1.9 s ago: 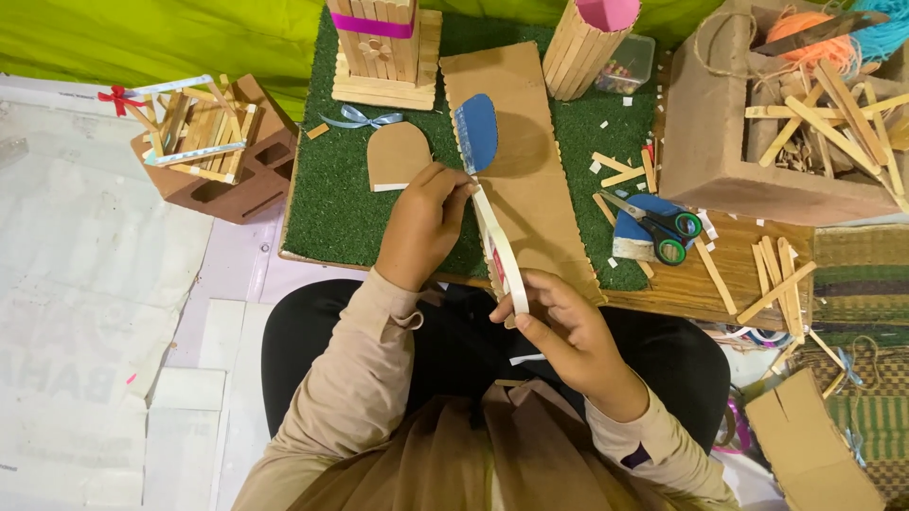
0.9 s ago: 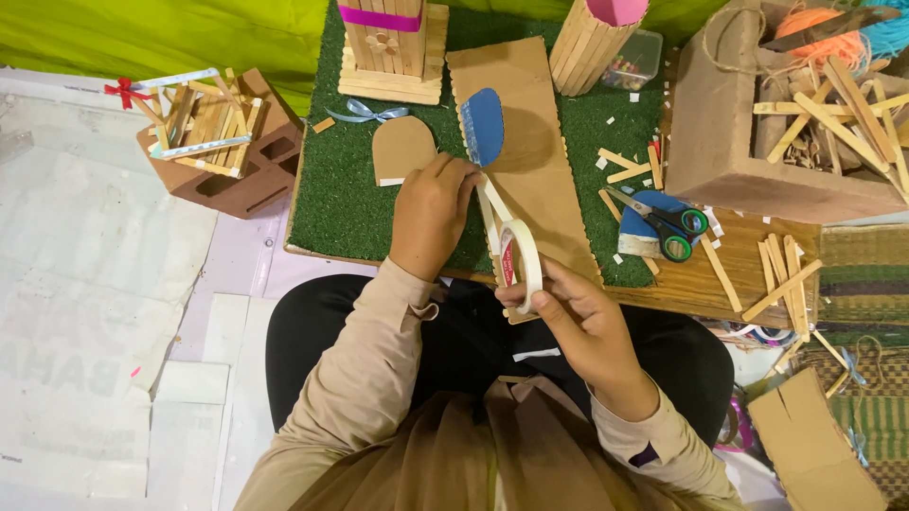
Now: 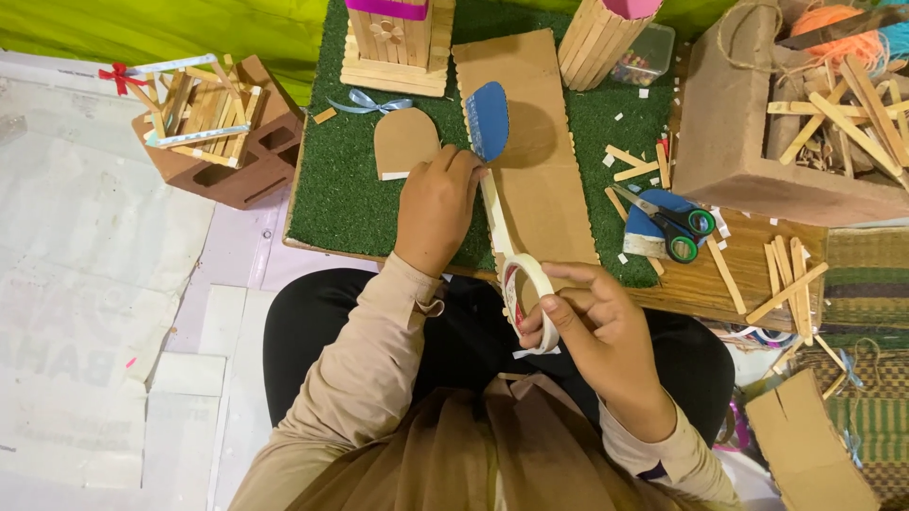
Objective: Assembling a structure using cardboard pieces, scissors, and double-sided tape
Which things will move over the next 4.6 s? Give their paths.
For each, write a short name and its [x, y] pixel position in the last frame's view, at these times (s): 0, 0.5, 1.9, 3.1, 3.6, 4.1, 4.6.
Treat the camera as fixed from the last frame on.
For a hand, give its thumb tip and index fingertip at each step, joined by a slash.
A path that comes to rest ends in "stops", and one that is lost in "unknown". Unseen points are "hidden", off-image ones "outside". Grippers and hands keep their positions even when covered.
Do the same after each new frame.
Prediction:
white double-sided tape roll: [530, 302] [525, 301] [521, 271] [539, 288] [544, 296] [418, 243] [594, 304]
green-handled scissors: [669, 224] [669, 224] [667, 223] [589, 304] [595, 294] [684, 231] [690, 229]
left hand: [485, 169]/[477, 172] [485, 168]/[478, 173] [515, 258]/[500, 158] [529, 305]/[582, 263] [519, 314]/[582, 277] [411, 262]/[420, 166] [572, 327]/[579, 247]
right hand: [548, 297]/[540, 267] [535, 293]/[533, 265] [681, 246]/[675, 217] [608, 341]/[589, 268] [602, 325]/[599, 266] [693, 268]/[697, 266] [608, 333]/[615, 233]

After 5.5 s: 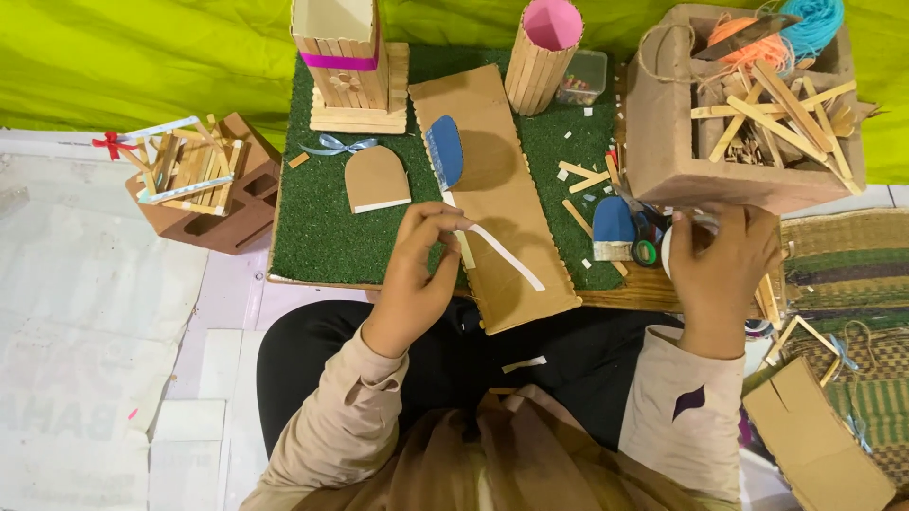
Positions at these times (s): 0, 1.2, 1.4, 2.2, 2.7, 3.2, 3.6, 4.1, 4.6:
white double-sided tape roll: [682, 248] [704, 250] stops
cut strip of white tape: [507, 255] [542, 208] stops
left hand: [455, 254]/[473, 226] [466, 245]/[440, 179] stops
right hand: [677, 220]/[704, 208] [540, 187]/[563, 159] [543, 182]/[568, 166] [543, 179]/[568, 170] [540, 177]/[563, 171] [540, 177]/[564, 172] [543, 177]/[564, 178] stops

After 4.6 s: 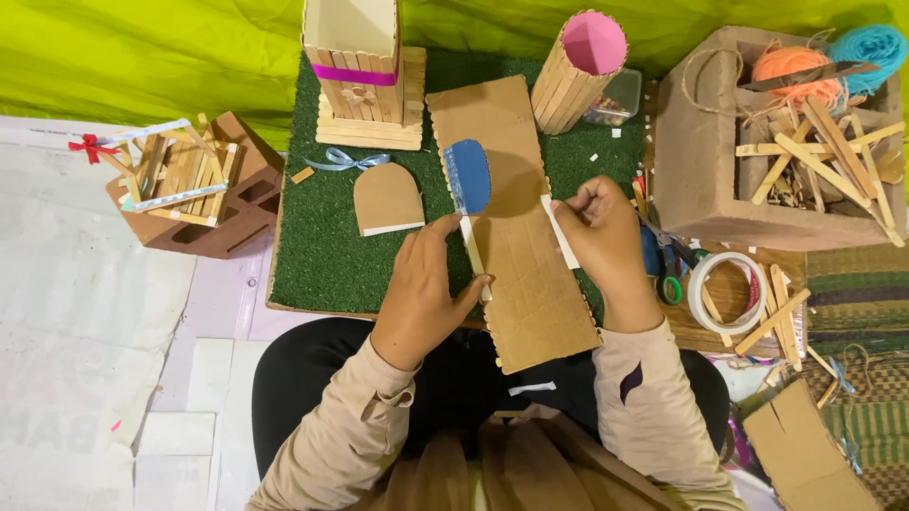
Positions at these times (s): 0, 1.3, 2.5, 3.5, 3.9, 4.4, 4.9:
left hand: [485, 277]/[459, 210] [482, 277]/[461, 213] [529, 247]/[549, 210] [532, 245]/[559, 198] [529, 242]/[558, 198] [552, 266]/[564, 222] [576, 348]/[571, 272]
right hand: [558, 203]/[577, 206] [554, 201]/[562, 196] [556, 201]/[564, 194] [587, 275]/[574, 246] [620, 267]/[593, 246] [631, 261]/[591, 236] [637, 265]/[602, 242]

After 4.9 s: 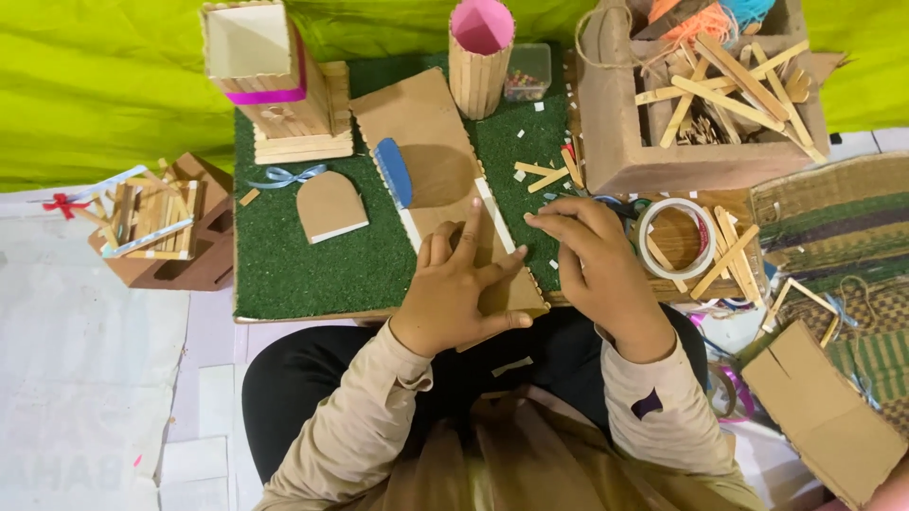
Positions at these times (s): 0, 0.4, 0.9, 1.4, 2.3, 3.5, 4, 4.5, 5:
long cardboard base with blue tab: [446, 206] [457, 211] [449, 210] [469, 221] [474, 219] [465, 223] stops
brown arched cardboard piece: [331, 207] [331, 207] [331, 207] [340, 226] [346, 234] [432, 290] [436, 293] [430, 291] [448, 292]
left hand: [533, 325]/[523, 252] [385, 225]/[391, 223] [381, 237]/[383, 225] [344, 230]/[311, 205] [312, 226]/[302, 223] [429, 327]/[416, 348] [434, 326]/[423, 350] [424, 326]/[412, 352] [444, 320]/[434, 340]
right hand: [566, 233]/[525, 217] [505, 258]/[496, 246] [504, 322]/[471, 305] [571, 321]/[529, 309] [417, 282]/[432, 240] [479, 288]/[478, 280] [475, 292]/[484, 285] [476, 290]/[478, 287] [507, 281]/[505, 287]

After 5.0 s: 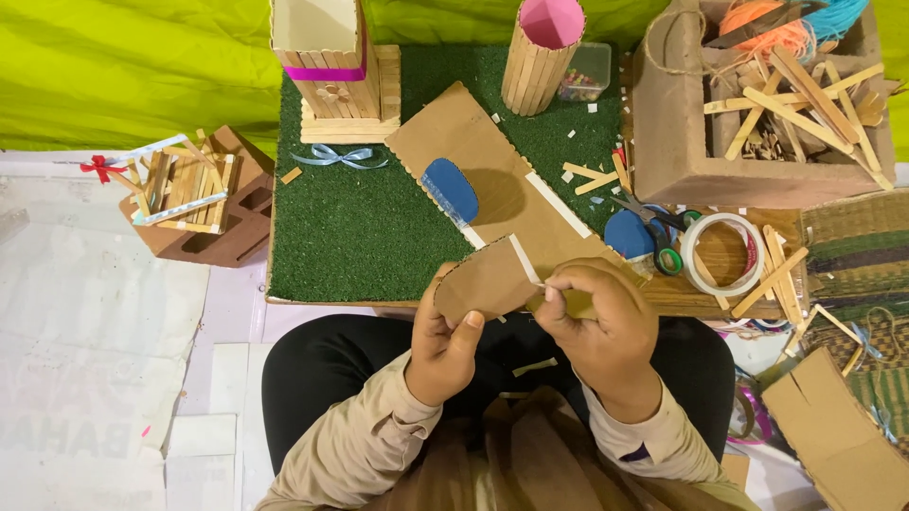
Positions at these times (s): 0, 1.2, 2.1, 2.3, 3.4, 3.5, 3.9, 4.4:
long cardboard base with blue tab: [516, 210] [516, 210] [516, 210] [516, 210] [506, 211] [506, 211] [500, 224] [505, 230]
brown arched cardboard piece: [487, 281] [499, 290] [493, 277] [504, 286] [573, 199] [573, 201] [558, 208] [553, 127]
left hand: [481, 309]/[469, 328] [492, 309]/[467, 313] [461, 281]/[441, 266] [472, 286]/[464, 280] [407, 161]/[368, 136] [406, 161]/[371, 138] [389, 170]/[350, 123] [401, 174]/[389, 155]
right hand: [549, 274]/[546, 280] [568, 277]/[560, 278] [714, 264]/[703, 249] [677, 256]/[688, 221] [582, 209]/[584, 205] [581, 210]/[584, 204] [564, 218]/[569, 215] [558, 147]/[592, 143]

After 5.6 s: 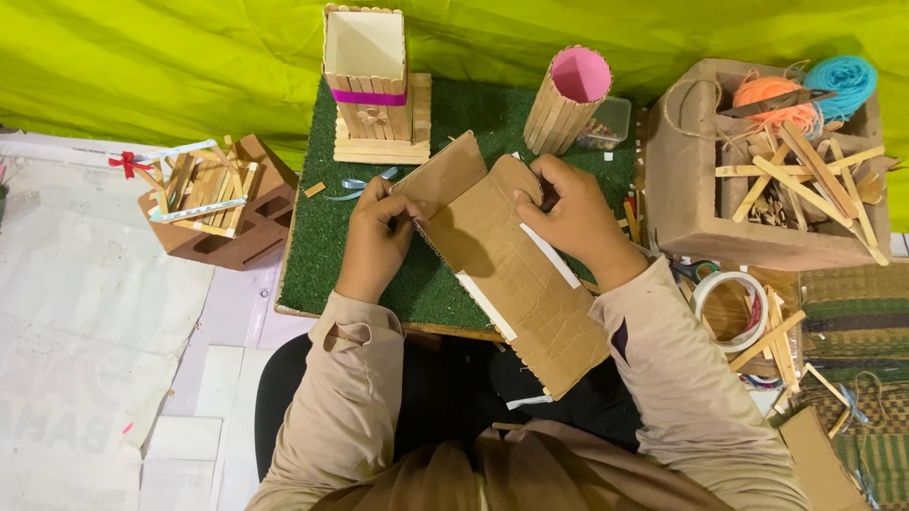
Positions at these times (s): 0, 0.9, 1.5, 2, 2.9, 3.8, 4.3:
left hand: [413, 210]/[419, 224] [420, 208]/[421, 224] [419, 208]/[420, 226] [417, 209]/[420, 226] [420, 208]/[420, 227] [416, 201]/[412, 168] [408, 213]/[410, 172]
right hand: [522, 196]/[531, 191] [519, 193]/[532, 189] [516, 198]/[527, 192] [513, 203]/[519, 192] [505, 207]/[520, 190] [496, 186]/[517, 194] [492, 193]/[509, 201]

